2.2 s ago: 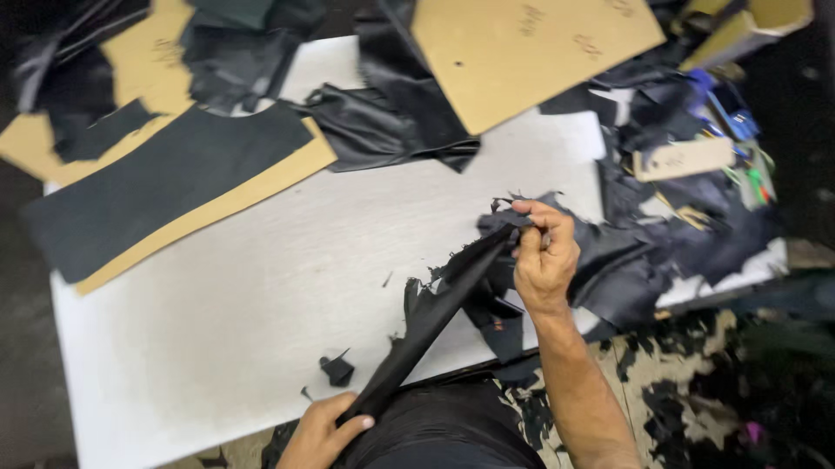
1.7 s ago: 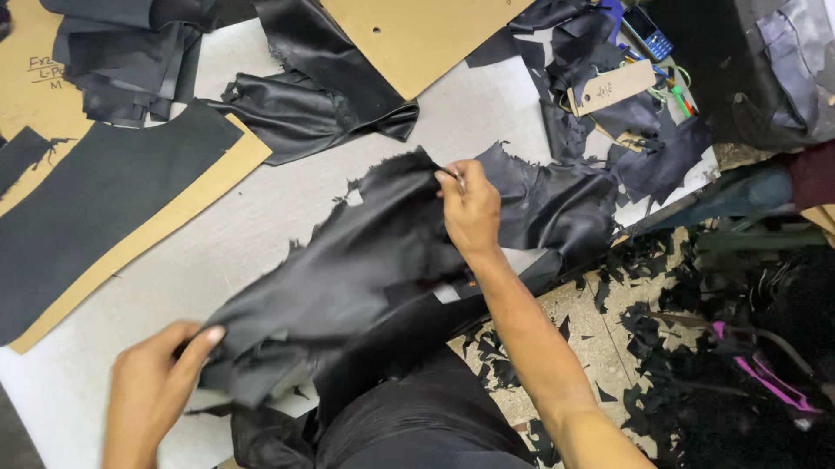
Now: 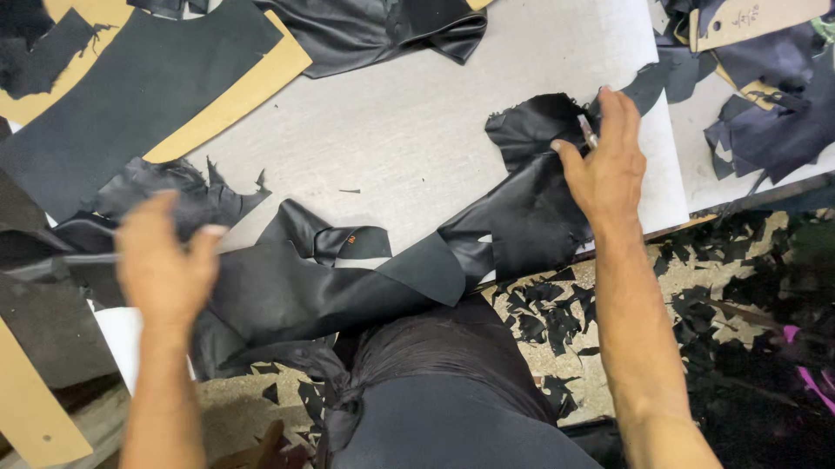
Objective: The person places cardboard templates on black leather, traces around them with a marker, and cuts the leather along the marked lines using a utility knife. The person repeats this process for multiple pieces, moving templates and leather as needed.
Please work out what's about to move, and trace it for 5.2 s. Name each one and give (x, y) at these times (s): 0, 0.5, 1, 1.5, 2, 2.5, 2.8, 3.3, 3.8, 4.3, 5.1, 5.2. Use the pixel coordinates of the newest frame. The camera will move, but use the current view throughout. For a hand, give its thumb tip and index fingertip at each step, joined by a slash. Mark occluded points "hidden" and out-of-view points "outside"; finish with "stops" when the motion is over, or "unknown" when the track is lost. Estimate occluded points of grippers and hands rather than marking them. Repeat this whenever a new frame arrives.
large ragged black leather hide: (352, 293) (381, 289) (334, 297) (328, 297) (378, 237) (410, 221) (432, 223) (454, 177) (416, 201) (408, 212) (450, 197) (401, 213)
metal utility knife: (587, 130) (720, 106) (582, 175) (458, 237) (531, 75) (685, 94) (610, 68) (585, 107) hidden hidden hidden hidden
left hand: (213, 231)/(156, 196) (192, 208)/(181, 211) (227, 277)/(206, 247) (230, 283)/(219, 272) (305, 236)/(290, 232) (342, 212)/(339, 199) (456, 155)/(436, 107) (467, 213)/(437, 160) (552, 183)/(534, 123) (298, 245)/(293, 239) unknown
right hand: (565, 146)/(595, 109) (681, 95)/(701, 86) unknown

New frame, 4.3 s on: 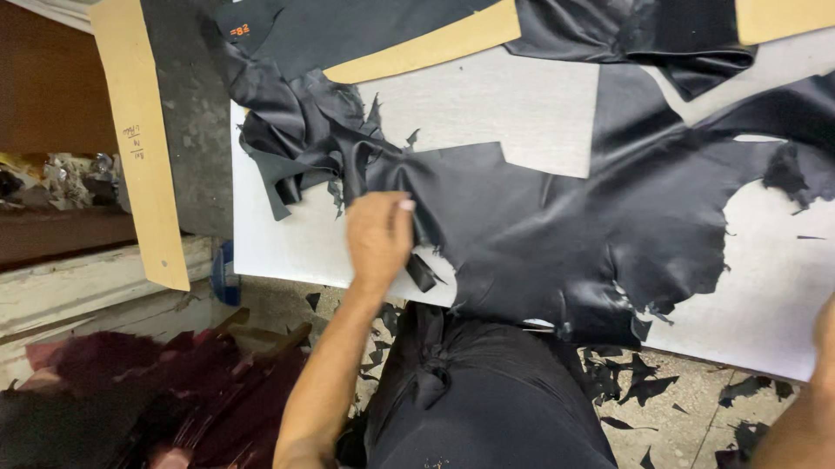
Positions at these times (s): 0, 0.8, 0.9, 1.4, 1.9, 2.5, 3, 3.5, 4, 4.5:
large ragged black leather hide: (548, 232) (583, 222) (539, 228) (573, 218) (547, 219) (536, 236) (530, 241) (590, 248) (556, 212) (554, 275)

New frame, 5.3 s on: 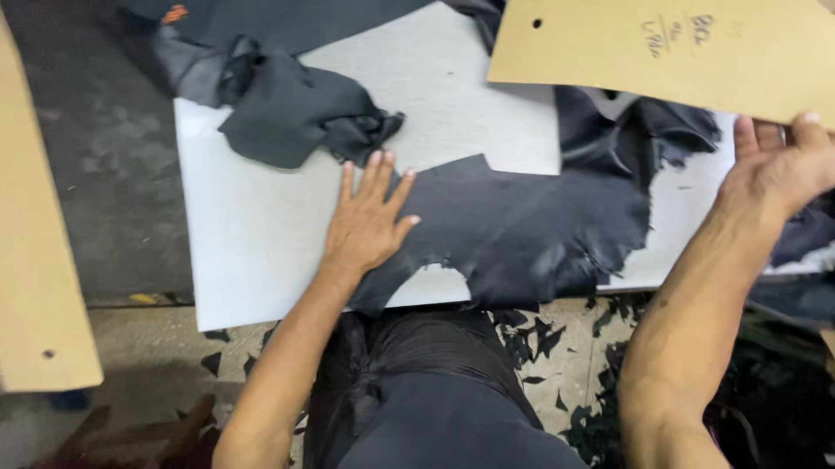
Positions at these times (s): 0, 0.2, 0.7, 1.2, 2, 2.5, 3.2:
curved cardboard template marked BX2: (678, 46) (773, 169) (515, 209) (484, 207) (484, 178) (457, 217) (492, 198)
left hand: (415, 218)/(409, 170) (388, 206)/(397, 175) (360, 249)/(365, 226) (369, 264)/(365, 236) (418, 181)/(420, 157) (407, 243)/(406, 212) (432, 245)/(424, 211)
right hand: (811, 112)/(812, 90) outside (603, 250)/(605, 234) (596, 240)/(602, 229) (511, 307)/(506, 299) (575, 273)/(579, 264) (593, 229)/(598, 208)

